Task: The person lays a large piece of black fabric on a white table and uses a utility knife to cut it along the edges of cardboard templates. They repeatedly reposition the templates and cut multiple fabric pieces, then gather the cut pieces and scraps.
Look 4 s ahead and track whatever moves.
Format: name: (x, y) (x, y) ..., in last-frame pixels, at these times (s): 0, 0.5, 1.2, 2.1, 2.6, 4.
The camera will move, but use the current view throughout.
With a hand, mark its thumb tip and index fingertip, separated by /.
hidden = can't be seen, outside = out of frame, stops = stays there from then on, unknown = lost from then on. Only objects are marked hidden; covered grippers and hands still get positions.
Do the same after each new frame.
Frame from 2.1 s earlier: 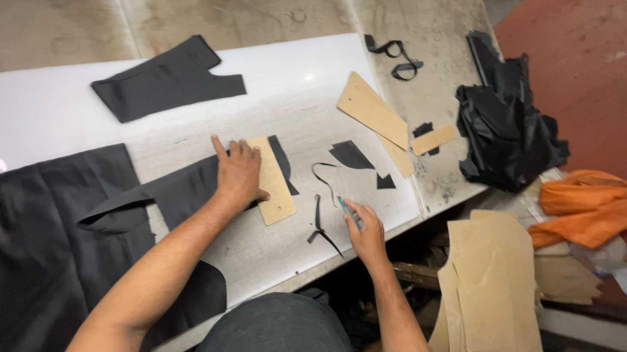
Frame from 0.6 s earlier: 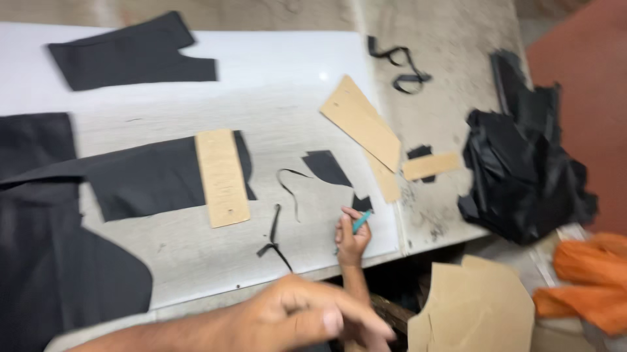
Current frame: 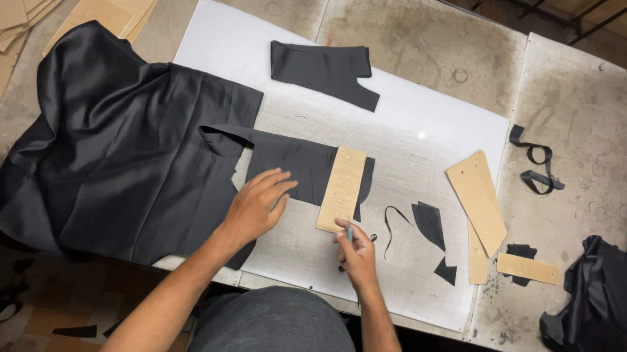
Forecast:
teal utility knife: (350, 235) (322, 204) (289, 166) (272, 152) (263, 220) (353, 225)
rectangular black fabric piece: (304, 171) (288, 169) (278, 158) (289, 158) (293, 160) (323, 191)
long folded black fabric offcut: (225, 138) (224, 136) (223, 133) (227, 138) (251, 154) (480, 226)
left hand: (284, 199)/(291, 187) (275, 147)/(282, 147) (269, 140)/(281, 135) (265, 137)/(282, 136) (279, 139)/(271, 131) (303, 195)/(303, 171)
right hand: (342, 233)/(340, 220) (307, 203)/(321, 189) (288, 174)/(292, 161) (268, 154)/(274, 139) (260, 223)/(263, 206) (327, 229)/(378, 210)

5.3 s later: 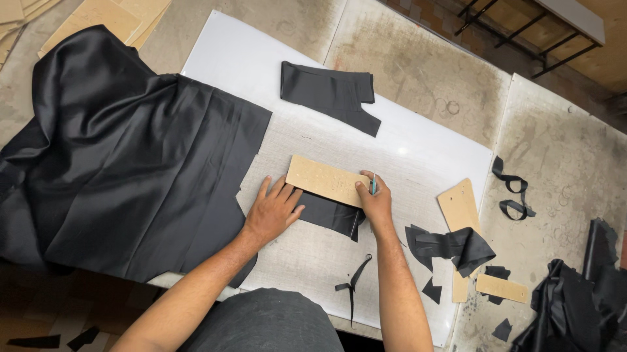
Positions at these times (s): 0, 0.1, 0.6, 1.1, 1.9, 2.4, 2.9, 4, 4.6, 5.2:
teal utility knife: (373, 185) (373, 183) (378, 185) (374, 187) (379, 202) (356, 179) hidden (341, 231) (333, 223) hidden
rectangular cardboard template: (328, 181) (328, 180) (329, 181) (329, 182) (332, 183) (324, 182) (323, 180) (331, 188) (295, 121) (295, 121)
left hand: (303, 210)/(298, 189) (303, 210)/(298, 189) (304, 208)/(295, 196) (304, 210)/(298, 188) (304, 210)/(298, 187) (312, 209)/(303, 182) (319, 224)/(311, 184) (296, 193)/(307, 158) (303, 205)/(302, 182) (305, 205)/(304, 180)
right hand: (358, 184)/(361, 174) (359, 183)/(362, 174) (363, 182)/(365, 171) (360, 183)/(366, 171) (363, 201)/(366, 194) (351, 188)/(354, 175) (308, 163)/(300, 154) (325, 229)/(339, 212) (334, 222)/(342, 206) (313, 169)/(305, 159)

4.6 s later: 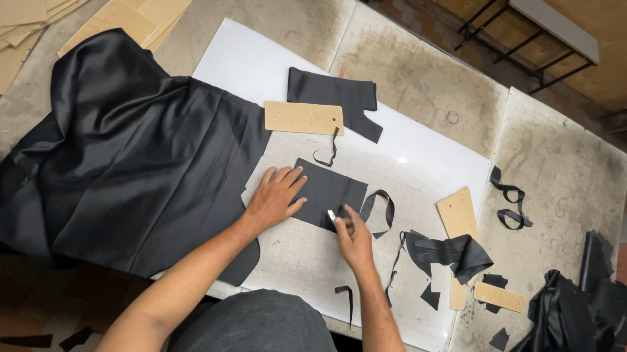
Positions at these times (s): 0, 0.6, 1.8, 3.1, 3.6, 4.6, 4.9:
teal utility knife: (333, 218) hidden (392, 189) stops
left hand: (303, 201)/(304, 178) (305, 201)/(305, 177) (304, 199)/(300, 193) (290, 126)/(295, 129) (315, 204)/(319, 189) (301, 176)/(295, 160) (304, 181)/(302, 170)
right hand: (333, 219)/(342, 204) (314, 166)/(308, 156) (349, 229)/(353, 219) (336, 237)/(339, 226) (351, 212)/(354, 202) (342, 207)/(358, 196) (344, 209)/(360, 198)

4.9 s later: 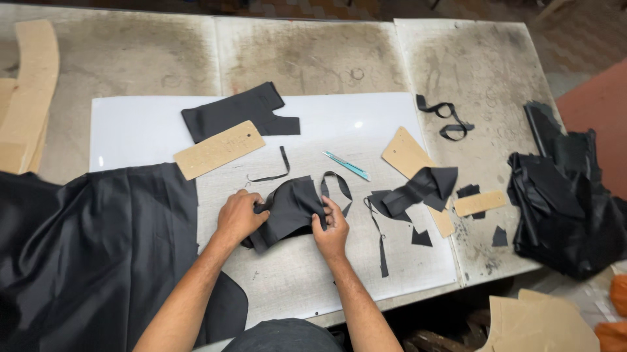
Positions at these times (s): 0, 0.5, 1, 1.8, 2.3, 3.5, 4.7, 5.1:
rectangular black fabric piece: (289, 212) (291, 168) (227, 126) (229, 56) (343, 155) (383, 207) (592, 207) (592, 207)
notched black fabric piece: (239, 113) (239, 113) (259, 111) (236, 77) (346, 175) (383, 221) hidden hidden
small cardboard strip template: (480, 203) (480, 203) (480, 203) (480, 203) (480, 203) (480, 203) (482, 222) (487, 201)
long folded black fabric offcut: (424, 189) (424, 189) (424, 189) (424, 189) (424, 189) (441, 203) hidden hidden
curved black fabric scrap: (387, 205) (387, 205) (387, 205) (387, 205) (387, 205) (387, 205) (387, 205) (396, 218)
small triangular black scrap: (421, 238) (421, 238) (421, 238) (421, 238) (421, 238) hidden (437, 260) hidden
left hand: (266, 212)/(259, 203) (282, 161)/(290, 138) (213, 130)/(186, 127) (236, 53)/(235, 40) (365, 160)/(367, 149) (399, 203)/(401, 189) (434, 265)/(435, 252) (397, 217)/(396, 204)
right hand: (315, 215)/(322, 197) (326, 221)/(334, 204) (319, 221)/(325, 206) (323, 242)/(324, 231) (390, 234)/(387, 205) (451, 215)/(450, 206) (494, 230)/(494, 206) (505, 213)/(507, 200)

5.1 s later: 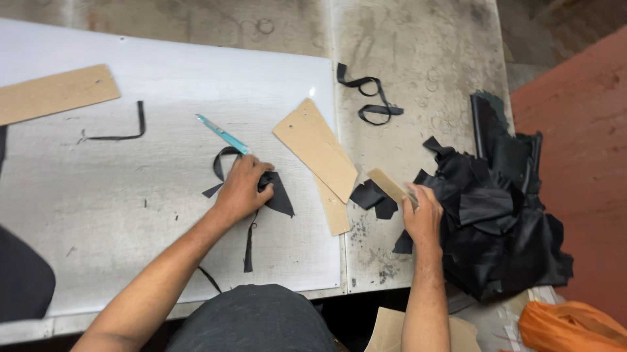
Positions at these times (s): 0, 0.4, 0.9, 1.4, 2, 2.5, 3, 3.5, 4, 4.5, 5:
large black satin fabric: (20, 274) (20, 274) (20, 274) (20, 274) (20, 274) (20, 274) (20, 274) outside outside outside outside
tapered cardboard template: (315, 147) (312, 151) (325, 149) (302, 157) stops
small cardboard strip template: (390, 187) (384, 174) stops
curved black fabric scrap: (275, 194) (287, 226) (251, 164) (183, 278) hidden hidden hidden hidden hidden hidden hidden
looped black fabric strip: (221, 168) (221, 168) (223, 231) (225, 295) hidden hidden hidden hidden hidden hidden hidden
thin bent black fabric strip: (130, 131) (130, 131) (130, 131) (130, 131) (130, 131) (131, 208) (115, 279) stops
left hand: (273, 192)/(276, 177) (276, 234)/(286, 230) (252, 171)/(241, 170) (184, 299)/(180, 277) (239, 300)/(264, 289) (164, 221)/(178, 220) outside outside outside unknown
right hand: (402, 202)/(407, 187) (345, 159)/(345, 140) (306, 162)/(314, 135) (243, 245)/(252, 209) (213, 281)/(222, 258) (197, 289)/(206, 270) (32, 267)/(71, 232) (39, 243)/(46, 235) outside outside (179, 89)/(206, 66)

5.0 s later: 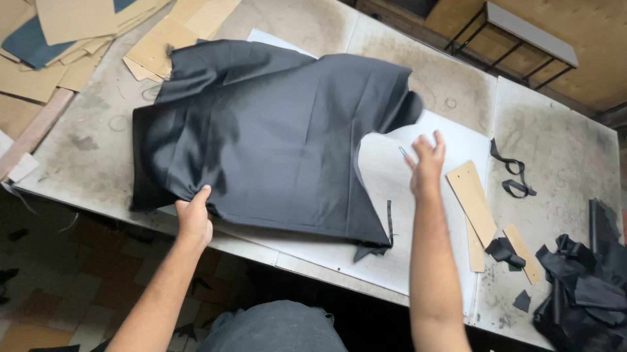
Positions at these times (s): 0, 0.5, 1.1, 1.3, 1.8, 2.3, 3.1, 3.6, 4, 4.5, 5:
teal utility knife: (405, 154) (405, 154) (405, 154) (405, 154) (405, 154) (405, 154) (405, 154) (405, 154) (405, 154) (405, 154) (412, 173)
large black satin fabric: (274, 147) (255, 140) (260, 145) (256, 146) (264, 147) (275, 152) (270, 152) (267, 154) (262, 150) (271, 152) (267, 167)
left hand: (206, 186)/(202, 180) (162, 186)/(143, 189) (159, 192)/(129, 197) (153, 189)/(125, 199) (141, 198)/(114, 199) (151, 201)/(116, 200) (337, 222)/(341, 201) (334, 220)/(337, 195) (315, 204)/(312, 179) (315, 206)/(313, 181) (315, 210)/(313, 185)
right hand: (420, 145)/(435, 134) (374, 243)/(382, 229) (394, 247)/(391, 238) (380, 237)/(389, 231) (394, 229)/(402, 229) (399, 240)/(404, 243) (425, 257)/(429, 251) (368, 245)/(372, 236) (385, 245)/(388, 236) (409, 247)/(409, 243) (405, 186)/(409, 175)

